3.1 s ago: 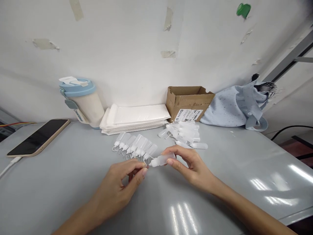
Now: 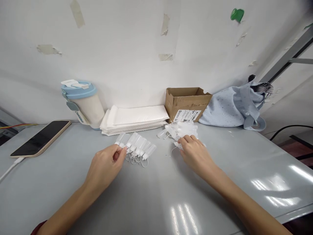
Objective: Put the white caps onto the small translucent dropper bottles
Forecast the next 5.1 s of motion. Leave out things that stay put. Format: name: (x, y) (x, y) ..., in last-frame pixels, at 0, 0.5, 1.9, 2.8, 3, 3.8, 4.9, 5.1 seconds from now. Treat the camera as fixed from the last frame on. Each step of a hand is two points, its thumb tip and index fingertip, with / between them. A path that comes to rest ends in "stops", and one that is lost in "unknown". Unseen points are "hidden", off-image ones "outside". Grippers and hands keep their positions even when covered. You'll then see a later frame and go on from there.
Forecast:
small translucent dropper bottle: (180, 146) (174, 153) (164, 172) (162, 177) (163, 177) (162, 181) (165, 179) (166, 180)
left hand: (125, 149)/(115, 162) (128, 149)/(121, 161) (143, 161)/(140, 177) (145, 164)/(142, 180) (144, 164)/(142, 180) (148, 169)/(141, 185) (149, 174)/(151, 180) (149, 174)/(149, 185)
right hand: (186, 149)/(179, 148) (173, 155)/(171, 152) (158, 177)/(155, 171) (157, 184)/(156, 182) (157, 183)/(156, 182) (157, 187)/(166, 192) (158, 185)/(166, 193) (157, 188)/(169, 194)

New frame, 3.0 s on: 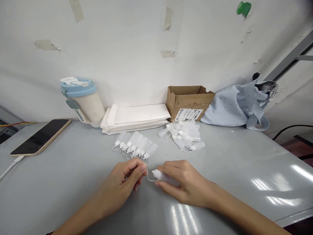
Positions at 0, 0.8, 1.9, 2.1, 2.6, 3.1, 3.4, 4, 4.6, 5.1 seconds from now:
small translucent dropper bottle: (164, 178) (164, 182) (167, 180) (167, 180) (166, 182) (164, 178) (158, 164) (159, 167) (159, 172) (159, 173)
left hand: (145, 164)/(143, 180) (149, 169)/(142, 185) (150, 174)/(152, 181) (151, 175)/(150, 185) (152, 177)/(149, 189) (149, 172)/(147, 183) (142, 161)/(141, 170) (144, 164)/(142, 174) (146, 172)/(144, 185) (146, 171)/(143, 183)
right hand: (158, 183)/(157, 182) (159, 187)/(167, 193) (159, 185)/(168, 194) (158, 188)/(170, 195) (157, 189)/(170, 196) (156, 187)/(156, 186) (160, 169)/(158, 173) (161, 171)/(157, 173) (160, 176)/(155, 174) (158, 178)/(154, 174)

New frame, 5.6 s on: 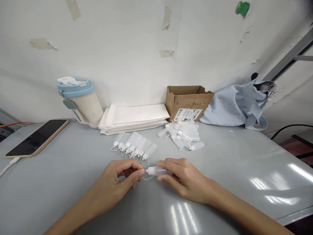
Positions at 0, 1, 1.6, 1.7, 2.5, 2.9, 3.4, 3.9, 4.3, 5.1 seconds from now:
small translucent dropper bottle: (158, 171) (158, 172) (158, 173) (158, 173) (142, 149) (136, 142) stops
small translucent dropper bottle: (178, 142) (178, 142) (178, 142) (178, 142) hidden hidden hidden (175, 140) (167, 144) (164, 155)
left hand: (145, 168)/(143, 181) (145, 171)/(142, 184) (146, 174)/(143, 187) (146, 174)/(143, 187) (132, 157)/(131, 163) (127, 153)/(124, 157) (132, 156)/(128, 157) (129, 153)/(131, 152) (132, 156)/(133, 152) (146, 172)/(148, 177)
right hand: (159, 178)/(154, 171) (158, 178)/(154, 173) (158, 179)/(154, 173) (158, 179)/(154, 173) (165, 157)/(162, 147) (175, 145)/(170, 138) (172, 145)/(166, 139) (172, 141)/(168, 137) (173, 143)/(173, 145) (171, 146)/(170, 149)

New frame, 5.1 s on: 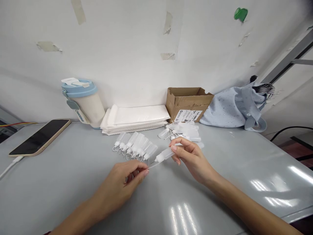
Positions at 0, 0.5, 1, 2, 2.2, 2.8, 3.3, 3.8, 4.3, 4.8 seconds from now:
small translucent dropper bottle: (165, 155) (166, 152) (162, 157) (161, 159) (161, 161) (159, 164) (161, 158) (159, 162) stops
left hand: (147, 171)/(148, 177) (145, 163)/(145, 164) (148, 168)/(148, 173) (147, 168)/(147, 176) (147, 170)/(148, 178) (146, 171)/(147, 179) (146, 166)/(148, 168) (145, 167)/(145, 177) (144, 170)/(146, 180) (146, 170)/(147, 179)
right hand: (172, 146)/(171, 149) (173, 144)/(172, 148) (168, 149)/(168, 152) (167, 153)/(166, 156) (166, 155)/(164, 157) (162, 161)/(160, 162) (167, 154)/(166, 157) (164, 157)/(163, 159) (163, 159)/(162, 162) (163, 158)/(161, 161)

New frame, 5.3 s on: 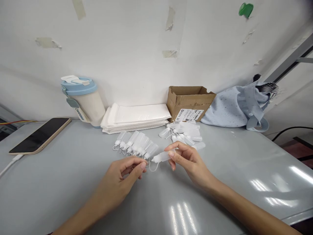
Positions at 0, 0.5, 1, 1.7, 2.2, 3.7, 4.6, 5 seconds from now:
small translucent dropper bottle: (163, 157) (161, 162) (160, 159) (142, 145) stops
small translucent dropper bottle: (176, 139) (176, 139) (176, 139) (176, 139) (176, 143) (162, 159) stops
left hand: (145, 163)/(148, 170) (146, 167)/(146, 178) (145, 165)/(145, 174) (137, 160)/(128, 174) (138, 162)/(127, 175) (140, 156)/(140, 163) (143, 160)/(144, 172) (144, 160)/(145, 171)
right hand: (169, 152)/(165, 153) (164, 158)/(161, 160) (164, 158)/(159, 154) (179, 144)/(176, 138) (178, 148)/(176, 144) (168, 162)/(162, 158) stops

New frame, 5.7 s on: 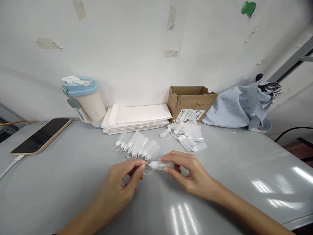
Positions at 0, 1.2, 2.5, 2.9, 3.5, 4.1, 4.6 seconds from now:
small translucent dropper bottle: (162, 165) (163, 165) (126, 134) (128, 139) stops
small translucent dropper bottle: (165, 133) (165, 133) (165, 133) (165, 133) (168, 136) (168, 146) (164, 153)
left hand: (145, 166)/(148, 173) (144, 168)/(146, 174) (119, 142)/(119, 148) (119, 142)/(118, 152) (120, 143)/(121, 147) (136, 156)/(138, 146) (135, 157)/(138, 159)
right hand: (167, 169)/(158, 164) (167, 168)/(159, 163) (169, 154)/(165, 141) (171, 142)/(161, 134) (175, 140)/(164, 142) (173, 146)/(173, 143) (169, 150)/(170, 148)

